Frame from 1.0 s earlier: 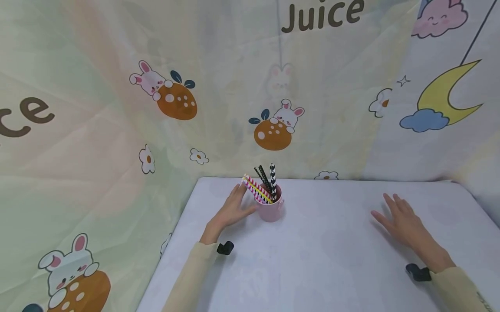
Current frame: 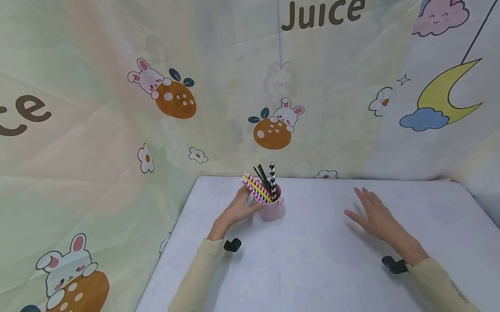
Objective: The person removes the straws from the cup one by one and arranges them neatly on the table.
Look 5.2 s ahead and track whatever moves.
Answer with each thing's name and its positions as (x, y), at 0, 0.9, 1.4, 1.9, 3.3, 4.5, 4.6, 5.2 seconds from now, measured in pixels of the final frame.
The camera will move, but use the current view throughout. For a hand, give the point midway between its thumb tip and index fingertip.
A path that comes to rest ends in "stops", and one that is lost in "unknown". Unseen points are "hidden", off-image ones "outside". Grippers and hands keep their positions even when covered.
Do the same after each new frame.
orange and white striped straw: hidden hidden hidden hidden (252, 181) (278, 158) (284, 156) (323, 169)
right hand: (354, 201) (306, 184) (273, 174) (253, 173) (252, 182) (284, 146) (292, 142) (327, 158)

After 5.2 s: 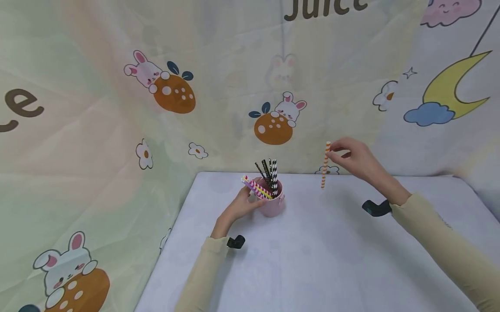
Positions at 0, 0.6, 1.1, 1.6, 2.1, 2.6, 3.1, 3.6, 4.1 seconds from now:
orange and white striped straw: (325, 165) (345, 166) (337, 182) (356, 195) stops
right hand: (330, 154) (349, 170) (345, 184) (339, 192) (337, 195) stops

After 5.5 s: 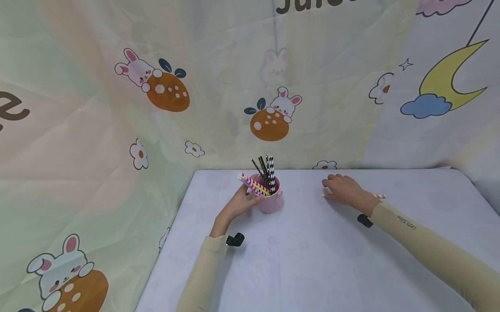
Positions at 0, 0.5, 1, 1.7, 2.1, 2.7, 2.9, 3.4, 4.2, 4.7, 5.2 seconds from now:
right hand: (328, 193) (324, 192) (315, 192) (296, 192) (287, 190) (277, 189) (273, 189) (263, 191) (258, 194) (257, 193) (256, 189)

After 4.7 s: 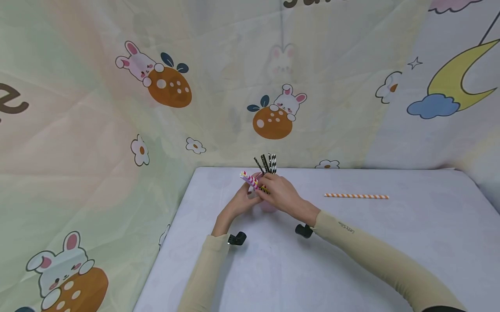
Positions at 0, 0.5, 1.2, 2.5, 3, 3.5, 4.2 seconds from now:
pink and white striped straw: (254, 183) (255, 182) (263, 172) (288, 158) (304, 163) (327, 178) (343, 186)
right hand: (259, 192) (258, 187) (265, 176) (290, 156) (307, 163) (329, 179) (347, 191)

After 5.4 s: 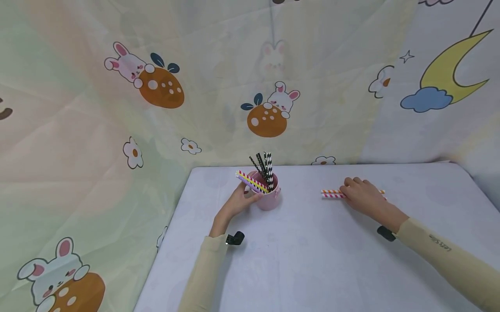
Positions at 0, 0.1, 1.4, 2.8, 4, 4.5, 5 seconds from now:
right hand: (348, 196) (348, 197) (341, 196) (298, 178) (254, 188) stops

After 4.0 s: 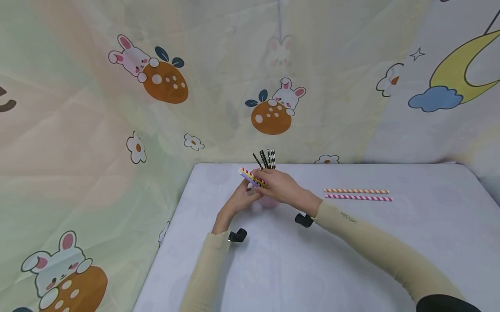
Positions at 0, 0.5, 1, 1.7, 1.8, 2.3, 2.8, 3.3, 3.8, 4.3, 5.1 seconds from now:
lilac straw: (252, 180) (251, 181) (252, 180) (259, 170) (261, 167) (278, 157) (301, 152) (323, 169) (344, 184) (357, 188) (357, 201)
right hand: (257, 185) (257, 187) (256, 186) (261, 172) (263, 169) (282, 155) (305, 153) (327, 169) (347, 186) (361, 194) (355, 200)

